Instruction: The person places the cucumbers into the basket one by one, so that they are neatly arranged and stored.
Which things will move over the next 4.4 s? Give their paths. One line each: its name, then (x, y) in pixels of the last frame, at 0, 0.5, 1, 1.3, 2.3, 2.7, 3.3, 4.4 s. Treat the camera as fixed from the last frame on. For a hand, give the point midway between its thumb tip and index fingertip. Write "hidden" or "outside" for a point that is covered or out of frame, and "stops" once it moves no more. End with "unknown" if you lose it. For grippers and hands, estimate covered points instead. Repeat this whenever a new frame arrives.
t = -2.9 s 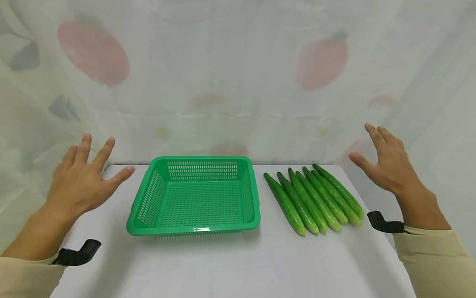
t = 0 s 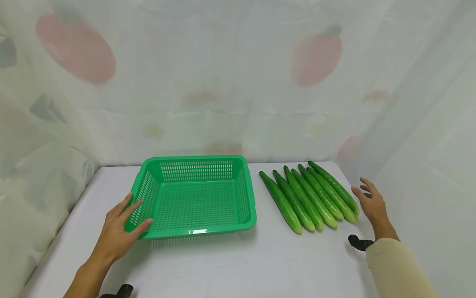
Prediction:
green cucumber: (335, 185) (335, 185) (334, 184) (337, 184) (340, 172) (325, 168) (306, 159) (257, 151)
right hand: (355, 182) (347, 191) (347, 196) (352, 195) (363, 183) (350, 176) (335, 165) (284, 152)

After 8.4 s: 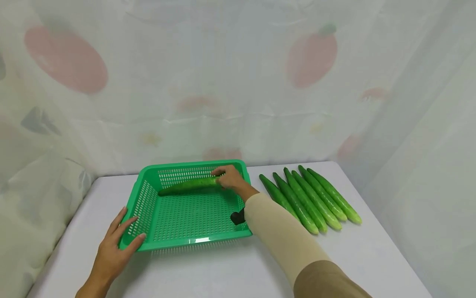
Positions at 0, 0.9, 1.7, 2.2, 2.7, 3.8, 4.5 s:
right hand: (208, 178) (206, 179) (207, 177) (207, 173) (206, 165) (231, 161) (272, 165)

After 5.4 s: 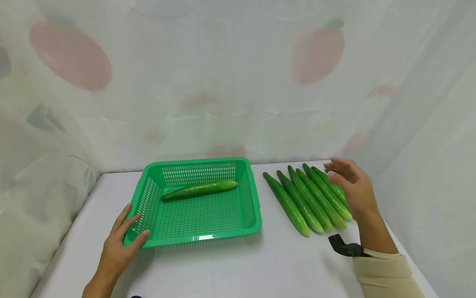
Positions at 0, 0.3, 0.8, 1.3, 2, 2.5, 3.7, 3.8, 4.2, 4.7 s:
green cucumber: (339, 194) (339, 194) (339, 194) (339, 194) (339, 194) (341, 193) (346, 182) (345, 179) (340, 169) (335, 164)
right hand: (326, 167) (340, 170) (351, 174) (355, 183) (349, 195) (347, 201) (361, 193) (361, 191) (357, 182) (355, 174)

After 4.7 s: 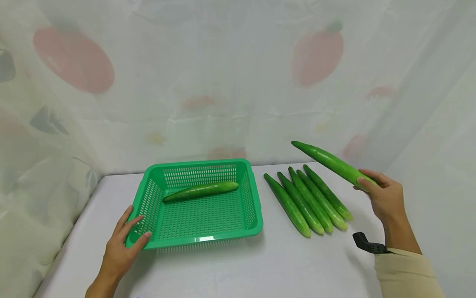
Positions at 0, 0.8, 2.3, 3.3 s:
green cucumber: (335, 165) (316, 161) (269, 158) (225, 169)
right hand: (355, 175) (338, 170) (291, 161) (245, 169)

